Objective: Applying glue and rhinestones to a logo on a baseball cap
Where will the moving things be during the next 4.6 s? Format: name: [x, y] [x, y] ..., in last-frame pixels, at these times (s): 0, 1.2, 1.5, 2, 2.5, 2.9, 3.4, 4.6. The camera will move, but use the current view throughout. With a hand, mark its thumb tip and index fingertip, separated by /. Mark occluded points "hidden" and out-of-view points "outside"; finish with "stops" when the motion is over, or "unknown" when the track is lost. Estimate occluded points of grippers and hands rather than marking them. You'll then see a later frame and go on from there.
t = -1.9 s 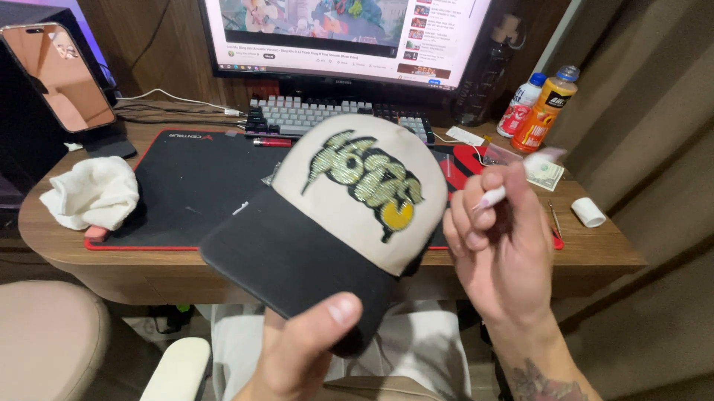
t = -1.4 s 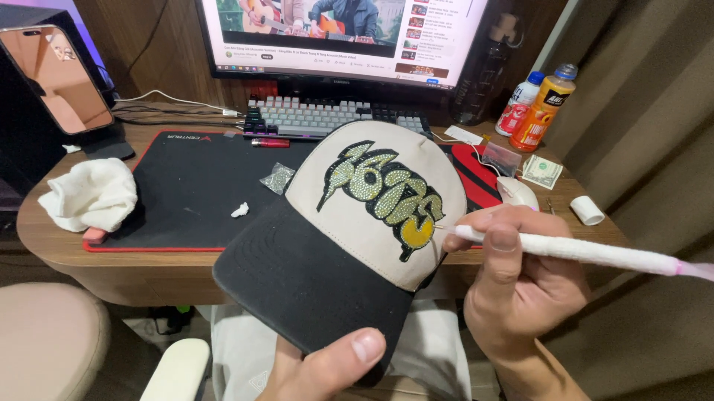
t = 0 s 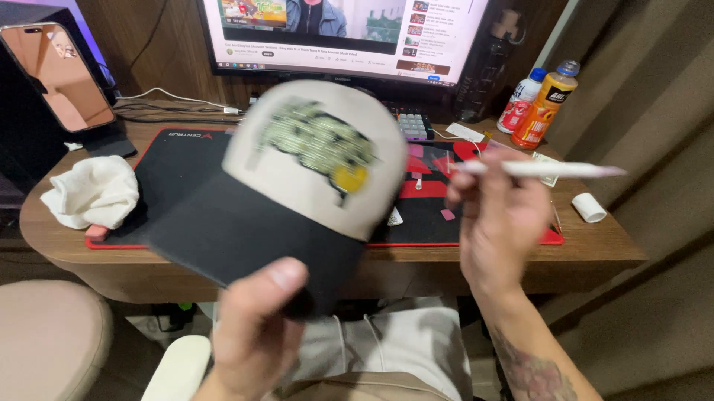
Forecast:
black and cream baseball cap: [290, 195] [267, 184] [272, 186] [286, 193] [320, 221] [333, 230] stops
white rhinestone picker pen with pink end: [535, 169] [400, 191] [400, 190] [461, 161] [500, 177] [561, 257] [552, 267] [551, 265]
left hand: [289, 274]/[275, 197] [258, 251]/[234, 169] [264, 252]/[248, 175] [283, 257]/[267, 181] [331, 304]/[315, 229] [349, 325]/[317, 243] [362, 336]/[330, 271] [359, 348]/[337, 290]
right hand: [490, 166]/[485, 166] [382, 207]/[382, 216] [383, 208]/[383, 217] [432, 166]/[428, 166] [491, 180]/[477, 187] [468, 229]/[470, 222] [456, 231]/[462, 222] [457, 228]/[462, 221]

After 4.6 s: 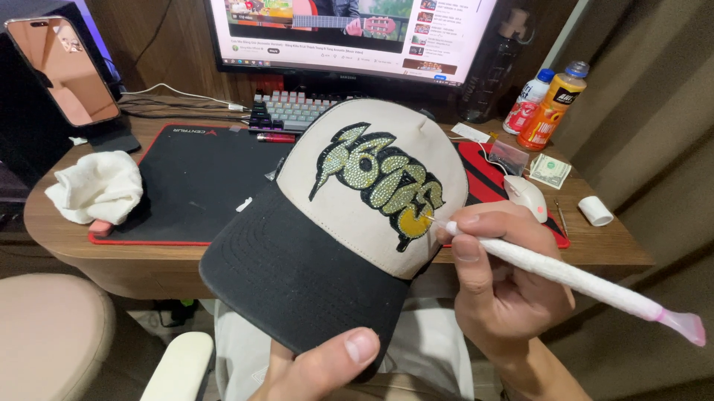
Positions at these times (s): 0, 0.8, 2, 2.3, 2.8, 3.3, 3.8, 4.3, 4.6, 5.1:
black and cream baseball cap: [340, 234] [342, 235] [344, 236] [344, 237] [344, 237] [344, 237] [345, 235] [299, 204] [314, 205] [313, 209]
white rhinestone picker pen with pink end: [563, 274] [564, 266] [583, 253] [580, 253] [581, 254] [581, 253] [584, 246] [550, 255] [563, 236] [536, 236]
left hand: [363, 353]/[340, 292] outside/[372, 346] [368, 382]/[371, 331] [369, 392]/[374, 341] [366, 372]/[365, 318] [368, 376]/[370, 325] [370, 382]/[373, 327] [383, 280]/[361, 211] [391, 278]/[366, 212] [396, 286]/[372, 211]
right hand: [466, 234]/[471, 227] [467, 229]/[472, 224] [477, 224]/[481, 220] [475, 226]/[478, 219] [474, 226]/[478, 222] [472, 225]/[477, 221] [482, 222]/[487, 216] [453, 275]/[448, 261] [487, 262]/[475, 250] [470, 269]/[454, 257]

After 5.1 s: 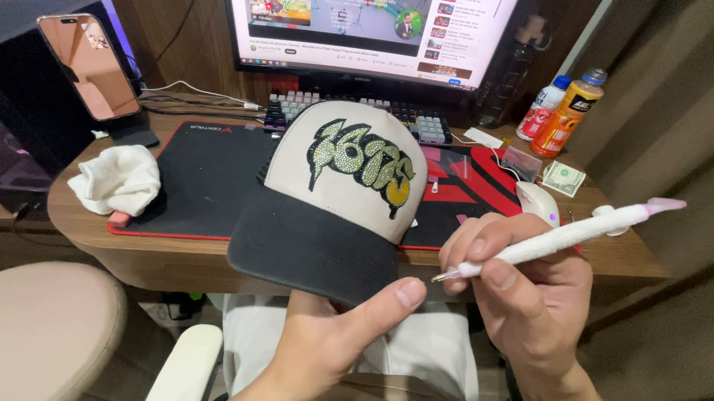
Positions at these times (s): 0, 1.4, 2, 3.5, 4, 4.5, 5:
black and cream baseball cap: [332, 205] [341, 217] [348, 221] [351, 221] stops
white rhinestone picker pen with pink end: [558, 238] [507, 245] [507, 249] [499, 254] [501, 250] [589, 328] [513, 334]
left hand: [414, 284]/[390, 210] [422, 307]/[427, 227] [422, 316]/[425, 231] [430, 320]/[440, 302] [430, 322]/[443, 294] [413, 299]/[404, 220] [424, 303]/[411, 218]
right hand: [490, 269]/[472, 257] [483, 280]/[466, 274] [488, 286]/[469, 283] [479, 289]/[462, 286] [489, 284]/[471, 281] [504, 299]/[496, 286] [440, 321]/[486, 313]

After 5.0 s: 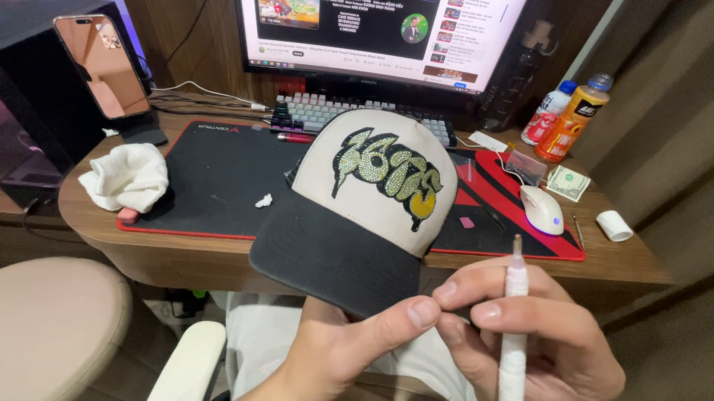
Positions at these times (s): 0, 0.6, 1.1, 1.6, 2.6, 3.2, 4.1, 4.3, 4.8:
black and cream baseball cap: [357, 216] [273, 166] [270, 162] [275, 165] [286, 171] [288, 170] [297, 174] [297, 174] [318, 190]
white rhinestone picker pen with pink end: [514, 334] [572, 195] [507, 189] [481, 197] [483, 194] [440, 188] [430, 191] [432, 191] [498, 169]
left hand: [427, 302]/[414, 218] [312, 239]/[263, 155] [298, 229]/[244, 144] [306, 233]/[255, 147] [317, 237]/[275, 154] [319, 239]/[278, 155] [330, 243]/[292, 161] [332, 242]/[289, 158] [354, 255]/[328, 169]
right hand: [442, 320]/[488, 312] [531, 165]/[547, 155] [478, 167]/[481, 159] [455, 185]/[462, 179] [459, 175]/[456, 160] [415, 198]/[412, 203] [408, 204]/[406, 207] [410, 202]/[408, 205] [469, 171]/[461, 171]

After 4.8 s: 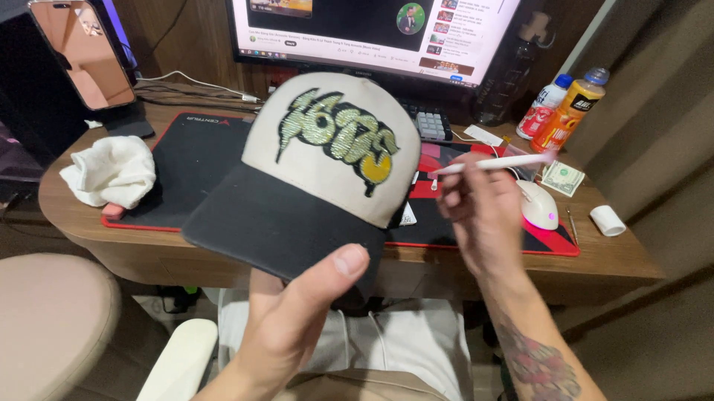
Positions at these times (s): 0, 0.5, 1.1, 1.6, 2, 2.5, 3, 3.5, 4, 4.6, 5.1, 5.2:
black and cream baseball cap: [312, 189] [389, 247] [386, 243] [385, 244] [356, 213] [294, 177] [302, 181] [309, 185] [311, 188] [355, 223] [379, 237] [380, 237]
white rhinestone picker pen with pink end: [496, 164] [635, 262] [627, 263] [625, 262] [622, 215] [438, 181] [428, 184] [427, 184] [438, 181] [544, 172] [617, 241] [616, 242]
left hand: [351, 258]/[322, 166] [467, 300]/[397, 198] [436, 340]/[412, 246] [418, 368]/[397, 266] [358, 306]/[342, 222] [267, 234]/[235, 145] [280, 233]/[251, 145] [292, 235]/[273, 151] [296, 232]/[276, 150] [367, 274]/[359, 202] [415, 279]/[405, 220] [418, 252]/[403, 181]
right hand: [467, 165]/[458, 165] [542, 227]/[546, 223] [526, 229]/[529, 229] [527, 225]/[533, 226] [531, 195]/[534, 194] [412, 198]/[411, 199] [409, 205]/[408, 208] [408, 206]/[414, 215] [416, 200]/[415, 202] [521, 177]/[506, 198] [514, 215]/[510, 218] [513, 215]/[510, 218]

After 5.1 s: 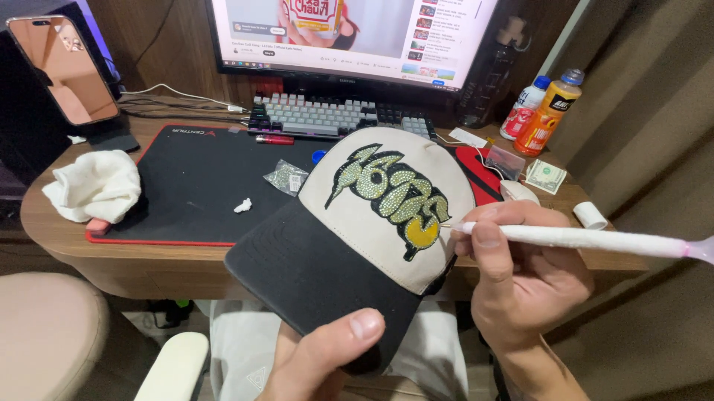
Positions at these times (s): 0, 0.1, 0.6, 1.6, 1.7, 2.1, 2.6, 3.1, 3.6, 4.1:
black and cream baseball cap: [355, 243] [355, 243] [354, 243] [347, 234] [347, 233] [347, 236] [348, 237] [348, 237] [305, 207] [321, 214]
white rhinestone picker pen with pink end: [586, 238] [584, 239] [579, 237] [570, 233] [571, 232] [570, 233] [568, 234] [568, 234] [538, 172] [505, 165]
left hand: [391, 284]/[380, 226] [391, 257]/[377, 188] [377, 331]/[354, 248] [379, 391]/[369, 322] [370, 349]/[354, 270] [378, 353]/[358, 272] [383, 349]/[354, 260] [383, 345]/[356, 258] [256, 239]/[256, 168] [194, 204]/[285, 164]
right hand: [488, 217]/[486, 220] [487, 217]/[486, 220] [479, 217]/[483, 219] [481, 218]/[480, 215] [478, 219]/[478, 216] [474, 221]/[477, 217] [471, 221]/[475, 217] [474, 222]/[477, 217] [493, 169]/[491, 173] [464, 164]/[462, 164]

